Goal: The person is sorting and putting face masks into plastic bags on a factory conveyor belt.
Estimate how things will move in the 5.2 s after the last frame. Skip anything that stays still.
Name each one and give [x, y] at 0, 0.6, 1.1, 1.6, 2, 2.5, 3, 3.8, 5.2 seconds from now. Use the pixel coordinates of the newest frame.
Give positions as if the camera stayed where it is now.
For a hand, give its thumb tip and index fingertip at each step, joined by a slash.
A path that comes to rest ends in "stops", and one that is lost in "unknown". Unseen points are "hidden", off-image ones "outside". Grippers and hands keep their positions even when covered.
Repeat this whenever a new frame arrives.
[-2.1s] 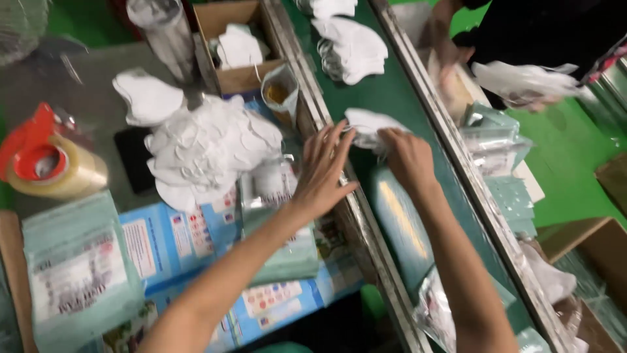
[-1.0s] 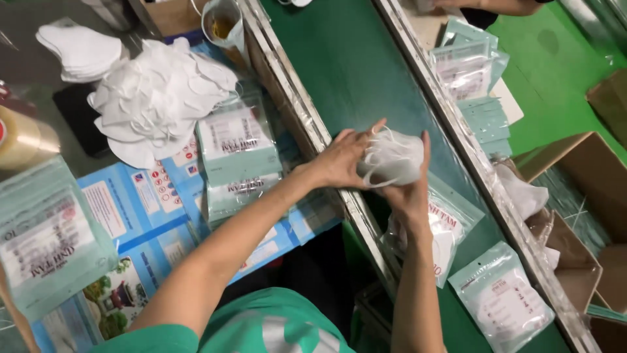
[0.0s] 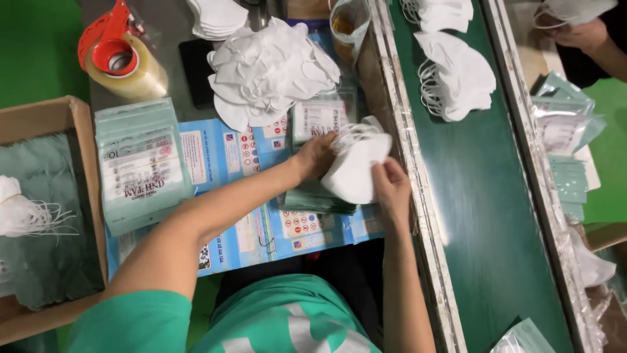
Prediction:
stack of white face masks: [357, 165] [352, 168] [314, 145] [297, 172] [349, 227] [407, 244] [572, 272] [572, 272] hidden
green and clear plastic mask bag: [323, 123] [340, 121] [281, 96] [290, 167] [356, 211] [413, 241] [566, 266] [566, 266] hidden
stack of white face masks: [458, 76] [458, 76] [458, 76] [458, 76] [458, 76] [458, 76] [473, 63] [515, 198] [356, 186]
green and clear plastic mask bag: hidden hidden hidden [325, 127] [325, 127] [325, 127] [325, 127] [325, 127] [346, 130]
left hand: [331, 156]/[333, 152] [355, 174]/[353, 173] [308, 147]/[304, 136] [294, 190]/[296, 170] [326, 182]/[310, 199] [396, 223]/[394, 206] [407, 179]/[418, 147] [463, 218]/[490, 153] [344, 159]/[346, 151]
right hand: [380, 165]/[377, 157] [374, 170]/[381, 169] [345, 168]/[345, 159] [324, 182]/[328, 163] [421, 199]/[429, 190] [455, 233]/[455, 230] [449, 132]/[462, 81] [469, 207]/[527, 179] [366, 178]/[372, 178]

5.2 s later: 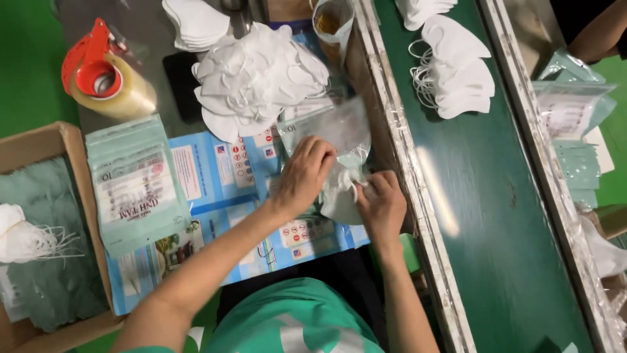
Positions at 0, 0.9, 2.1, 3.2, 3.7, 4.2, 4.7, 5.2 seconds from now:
stack of white face masks: [343, 193] [375, 131] [374, 246] hidden hidden hidden hidden hidden
green and clear plastic mask bag: [328, 135] [372, 126] [386, 239] hidden hidden hidden hidden hidden
stack of white face masks: hidden hidden hidden outside [484, 143] [476, 198] [481, 183] [340, 181]
left hand: [331, 164]/[332, 155] [374, 221]/[378, 203] [364, 204]/[363, 201] [357, 148]/[363, 134] [438, 150]/[443, 132] [455, 214]/[473, 141] [331, 160]/[330, 159] [320, 167]/[322, 159]
right hand: [356, 180]/[363, 179] [388, 179]/[383, 175] [431, 222]/[428, 219] outside [475, 177]/[584, 119] [453, 200]/[521, 174] [486, 195]/[485, 186] [356, 172]/[359, 163]

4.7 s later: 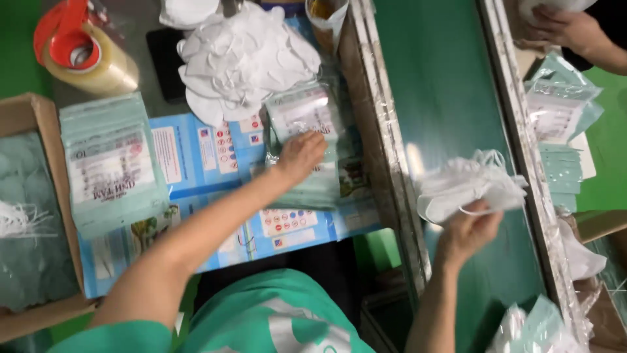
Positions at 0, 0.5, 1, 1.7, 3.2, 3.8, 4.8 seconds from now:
stack of white face masks: [470, 188] [334, 178] [343, 183] [366, 150] outside stops
green and clear plastic mask bag: [304, 120] [302, 123] [348, 131] [359, 145] outside stops
stack of white face masks: hidden outside outside outside outside [396, 0] [461, 210]
left hand: [324, 157]/[323, 156] [312, 163]/[315, 155] [308, 170]/[296, 153] [368, 246]/[374, 228] [352, 174]/[354, 146] [351, 93]/[344, 33] [428, 212]/[447, 173]
right hand: [475, 200]/[474, 191] [348, 170]/[351, 161] [362, 171]/[368, 160] [394, 190]/[385, 179] [438, 190]/[485, 149] [413, 30]/[410, 7] [463, 225]/[480, 207]

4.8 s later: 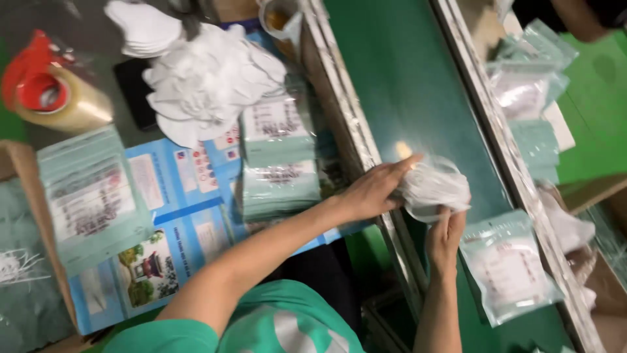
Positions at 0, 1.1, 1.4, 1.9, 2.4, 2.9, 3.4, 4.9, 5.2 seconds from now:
stack of white face masks: [435, 186] [306, 172] [318, 175] [328, 181] [317, 161] [335, 162] [356, 196] hidden hidden
green and clear plastic mask bag: [276, 126] [284, 151] [275, 164] [308, 142] [284, 103] [320, 160] [353, 190] hidden hidden
stack of white face masks: hidden hidden hidden hidden hidden hidden hidden [269, 34] [231, 127]
left hand: [406, 193]/[418, 152] [297, 174]/[292, 169] [300, 167]/[303, 162] [318, 197]/[319, 190] [309, 162]/[307, 150] [328, 245]/[335, 231] [330, 190]/[332, 183] [197, 153]/[191, 139] [228, 132]/[217, 116]
right hand: [440, 201]/[456, 181] [318, 167]/[331, 170] [323, 170]/[326, 174] [332, 180]/[345, 165] [342, 189]/[341, 176] [369, 185]/[372, 170] [380, 212]/[390, 206] [284, 44]/[283, 35] [251, 95]/[250, 86]

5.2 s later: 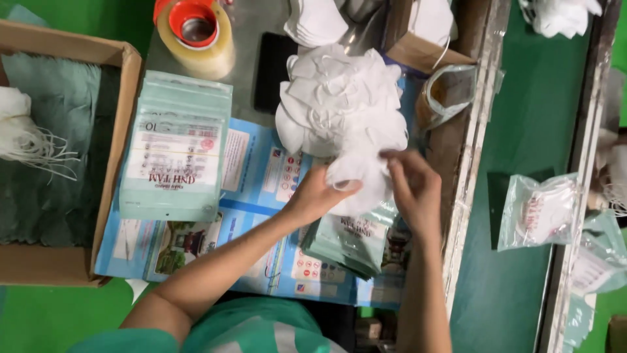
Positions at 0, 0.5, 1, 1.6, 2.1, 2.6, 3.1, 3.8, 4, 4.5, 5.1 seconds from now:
stack of white face masks: [359, 178] [350, 167] [310, 185] [278, 173] [300, 202] [280, 151] [290, 168] [299, 169] [283, 171] [269, 181] [296, 198]
left hand: [358, 186]/[352, 160] [309, 178]/[316, 147] [291, 194]/[299, 165] [273, 191]/[273, 167] [272, 187]/[286, 178] [274, 172]/[278, 159] [271, 191]/[279, 176] [275, 194]/[282, 175] [272, 195]/[277, 172] [266, 191]/[272, 178] [269, 191]/[276, 185]
right hand: [395, 162]/[398, 152] [392, 183]/[400, 169] [395, 146]/[424, 119] [333, 134]/[331, 96] [335, 101]/[332, 96] [375, 126]/[368, 100] [324, 179]/[323, 163] [338, 170]/[339, 159] [398, 154]/[398, 151] [297, 173]/[304, 159] [366, 75]/[360, 67]

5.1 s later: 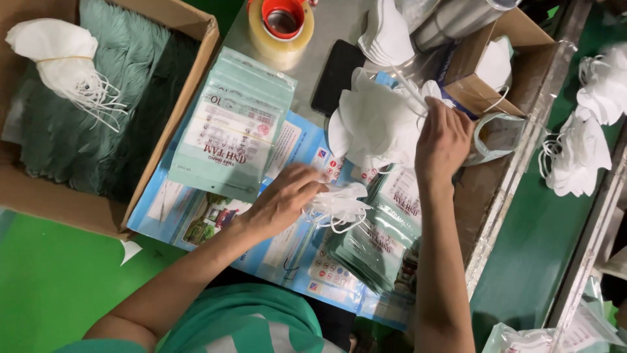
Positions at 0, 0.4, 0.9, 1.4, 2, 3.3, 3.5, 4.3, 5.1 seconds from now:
stack of white face masks: [338, 204] [334, 202] [333, 228] [332, 239] [345, 218] [300, 270] [278, 237] [318, 254] [403, 259]
green and clear plastic mask bag: [402, 196] [402, 196] [402, 196] [402, 196] [402, 196] [402, 196] [402, 196] [402, 196] [428, 231]
left hand: [313, 191]/[322, 188] [310, 194]/[323, 190] [311, 215]/[320, 211] [315, 225]/[322, 222] [310, 221]/[317, 222] unknown
right hand: [432, 109]/[428, 100] [405, 151]/[415, 142] [394, 127]/[419, 106] [379, 144]/[384, 132] [367, 192]/[365, 180] [302, 276]/[344, 235] [282, 282]/[336, 235] [330, 270]/[340, 261] [418, 268]/[417, 259]

